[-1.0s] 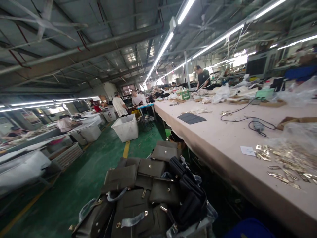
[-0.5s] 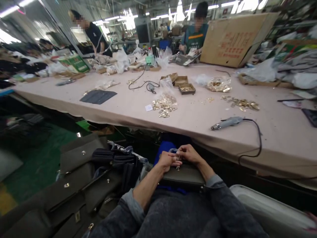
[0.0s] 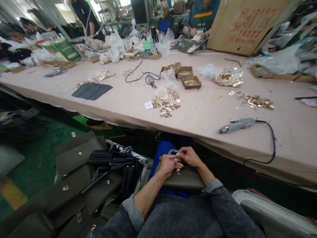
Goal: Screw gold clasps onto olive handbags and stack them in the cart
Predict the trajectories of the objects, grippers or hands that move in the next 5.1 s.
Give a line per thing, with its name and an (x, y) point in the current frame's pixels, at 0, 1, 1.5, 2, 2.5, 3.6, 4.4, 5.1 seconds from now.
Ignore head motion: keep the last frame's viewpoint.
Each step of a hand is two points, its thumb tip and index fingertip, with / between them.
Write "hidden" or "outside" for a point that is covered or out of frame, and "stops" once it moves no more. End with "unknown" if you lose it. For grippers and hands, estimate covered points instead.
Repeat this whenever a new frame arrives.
olive handbag: (183, 178) (184, 171) (187, 164) (189, 159) (186, 162) (185, 164) (184, 163) (182, 167)
grey electric screwdriver: (239, 125) (239, 125) (239, 125) (237, 124) (239, 119) (230, 113) (231, 113) (230, 122)
gold clasp: (178, 159) (179, 155) (179, 153) (179, 151) stops
right hand: (177, 155)/(178, 156) (180, 150)/(180, 153) (232, 109)/(230, 107) (241, 113)/(255, 118) (238, 114)/(241, 115) (232, 104)/(232, 107) (232, 105)/(234, 108) (229, 117)/(228, 117)

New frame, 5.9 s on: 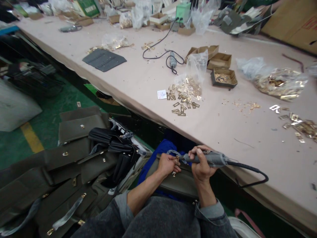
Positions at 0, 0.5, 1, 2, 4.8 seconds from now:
grey electric screwdriver: (207, 159) (203, 158) (194, 160) (197, 165) (294, 140)
right hand: (199, 150)/(199, 150) (195, 149)/(195, 149) (180, 156)/(181, 153) (186, 158)/(187, 156) (308, 133)/(304, 140)

